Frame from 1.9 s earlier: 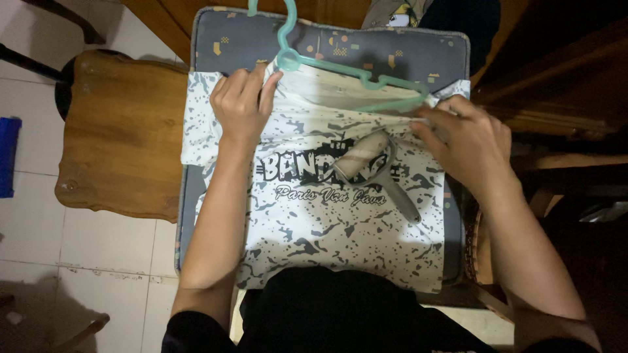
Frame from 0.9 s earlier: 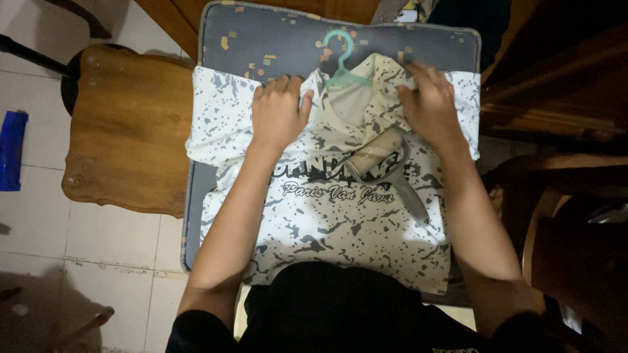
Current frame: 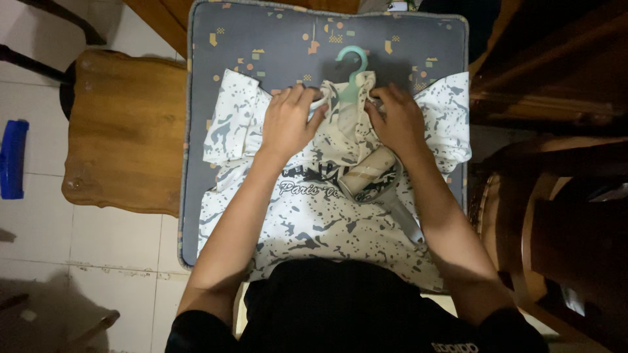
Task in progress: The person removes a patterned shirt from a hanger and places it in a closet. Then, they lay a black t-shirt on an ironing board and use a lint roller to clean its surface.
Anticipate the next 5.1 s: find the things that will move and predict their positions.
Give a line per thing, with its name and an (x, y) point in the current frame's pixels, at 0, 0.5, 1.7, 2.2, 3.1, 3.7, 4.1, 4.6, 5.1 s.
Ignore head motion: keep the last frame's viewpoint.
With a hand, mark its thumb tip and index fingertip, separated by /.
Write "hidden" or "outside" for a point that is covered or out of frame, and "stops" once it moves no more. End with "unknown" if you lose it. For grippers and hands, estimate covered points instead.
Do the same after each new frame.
white patterned t-shirt: (329, 184) (319, 180) (319, 180) (315, 171) (358, 135) (360, 101) (327, 142) (309, 155) (326, 132)
mint green plastic hanger: (349, 92) (345, 84) (345, 84) (328, 89) outside outside outside outside outside
gray lint roller: (383, 189) (377, 171) (236, 51) (196, 53) stops
left hand: (324, 107)/(316, 98) (358, 179)/(350, 151) (270, 92)/(233, 62) (311, 119)/(302, 104) outside outside outside outside outside/(247, 16)
right hand: (367, 104)/(374, 93) (376, 158)/(382, 133) (290, 52)/(288, 28) (389, 109)/(391, 93) outside outside outside outside outside

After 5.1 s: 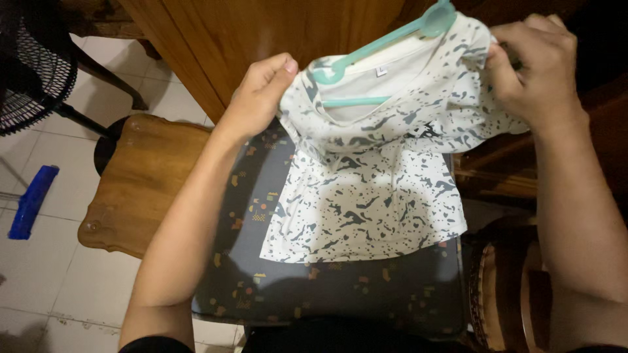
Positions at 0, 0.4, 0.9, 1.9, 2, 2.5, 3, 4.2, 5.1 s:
white patterned t-shirt: (373, 152) (376, 162) (371, 165) (374, 168) (374, 168) (374, 170) (370, 165) (365, 181) (368, 180)
mint green plastic hanger: (437, 20) (409, 46) (379, 44) (406, 54) (404, 58) (402, 62) (426, 51) (393, 71) (379, 74)
left hand: (293, 65)/(285, 91) (330, 65)/(323, 73) (303, 83)/(292, 80) (322, 75)/(305, 74) (322, 73)/(304, 72) (331, 95)/(314, 93) (273, 104)/(270, 102) (313, 106)/(297, 106) (316, 106)/(302, 105)
right hand: (507, 57)/(499, 51) (465, 71)/(466, 67) (497, 90)/(501, 86) (462, 91)/(466, 90) (461, 98)/(465, 97) (460, 97)/(464, 96) (478, 91)/(484, 97) (449, 106)/(452, 107) (451, 118)/(456, 118)

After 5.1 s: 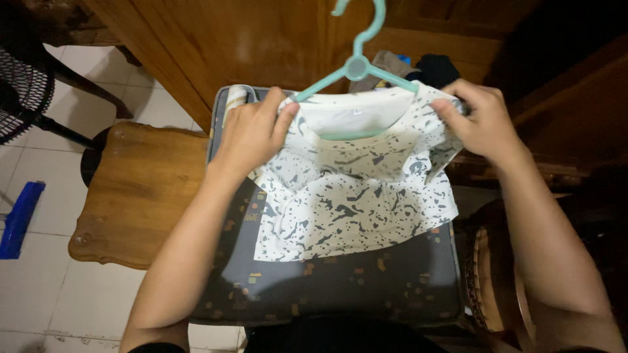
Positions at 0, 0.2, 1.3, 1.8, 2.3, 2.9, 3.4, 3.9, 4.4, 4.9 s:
white patterned t-shirt: (353, 175) (355, 174) (393, 154) (428, 21) (386, 34) (378, 28) (386, 4) outside outside outside
mint green plastic hanger: (356, 68) (351, 69) outside outside outside outside outside outside hidden hidden
left hand: (295, 106)/(281, 107) (293, 109)/(278, 109) (362, 83)/(363, 28) outside outside outside outside outside unknown
right hand: (432, 105)/(437, 104) (439, 109)/(448, 101) (585, 57)/(594, 67) outside (463, 38)/(462, 4) (425, 81)/(428, 56) (427, 64)/(426, 47) outside outside unknown

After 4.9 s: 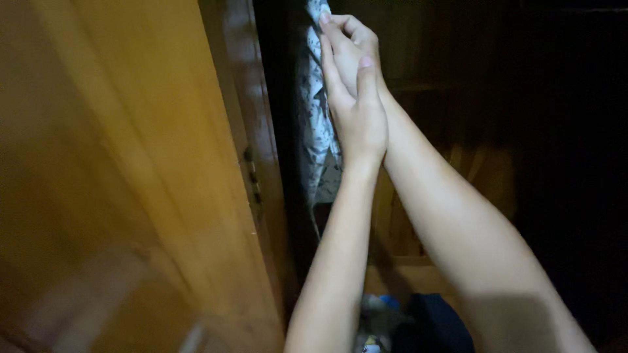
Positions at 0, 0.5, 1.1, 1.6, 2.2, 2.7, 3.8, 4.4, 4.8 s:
white patterned t-shirt: (316, 118) (317, 121) (303, 135) (304, 143) (316, 282) stops
left hand: (365, 60)/(326, 37) (372, 73)/(331, 50) (326, 124)/(316, 92) (317, 194)/(313, 164) (346, 348)/(334, 316) outside outside outside outside
right hand: (323, 28)/(318, 39) (329, 22)/(324, 31) (319, 94)/(305, 98) (326, 192)/(309, 178) (346, 343)/(341, 311) outside outside outside outside

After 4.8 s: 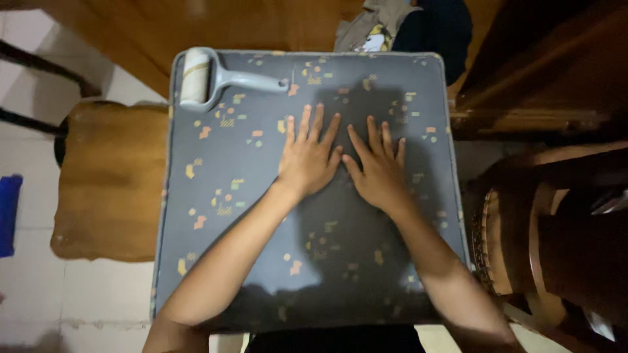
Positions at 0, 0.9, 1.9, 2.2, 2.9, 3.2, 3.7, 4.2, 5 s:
black t-shirt with yellow round print: (427, 37) (427, 37) (433, 15) outside (278, 94) (277, 178) (275, 173) (273, 151) (275, 182)
left hand: (339, 150)/(335, 115) (412, 32)/(406, 26) (417, 31)/outside outside (233, 100)/(234, 82) (166, 218)/(166, 194) (265, 225)/(259, 184) (224, 146)/(239, 151) (189, 163)/(176, 145)
right hand: (345, 160)/(352, 127) (425, 37)/(422, 32) (454, 17)/(451, 16) (432, 11)/outside (341, 106)/(341, 96) (288, 217)/(285, 202) (339, 151)/(340, 153) (321, 173)/(337, 143) (373, 158)/(361, 148)

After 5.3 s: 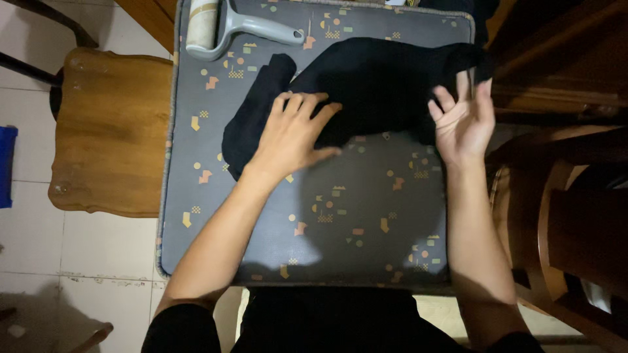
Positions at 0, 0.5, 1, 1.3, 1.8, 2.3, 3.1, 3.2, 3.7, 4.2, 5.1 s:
black t-shirt with yellow round print: (353, 90) (349, 88) (360, 85) (344, 114) (332, 110) (331, 118) (315, 202) (314, 164) (348, 114) stops
left hand: (333, 151)/(334, 107) (346, 124)/(324, 116) (254, 97)/(248, 90) (247, 136)/(235, 111) (217, 97)/(214, 99) (213, 124)/(213, 117) (207, 166)/(216, 154) (174, 124)/(174, 132) (208, 84)/(172, 45) (200, 101)/(168, 53) (128, 138)/(133, 140)
right hand: (487, 80)/(471, 62) (391, 102)/(389, 93) (499, 11)/(496, 31) (481, 9)/(475, 26) (451, 42)/(457, 55) (454, 82)/(455, 83) (436, 145)/(429, 131) (440, 107)/(434, 109) (473, 44)/(482, 25) (482, 78)/(473, 65) (471, 153)/(466, 157)

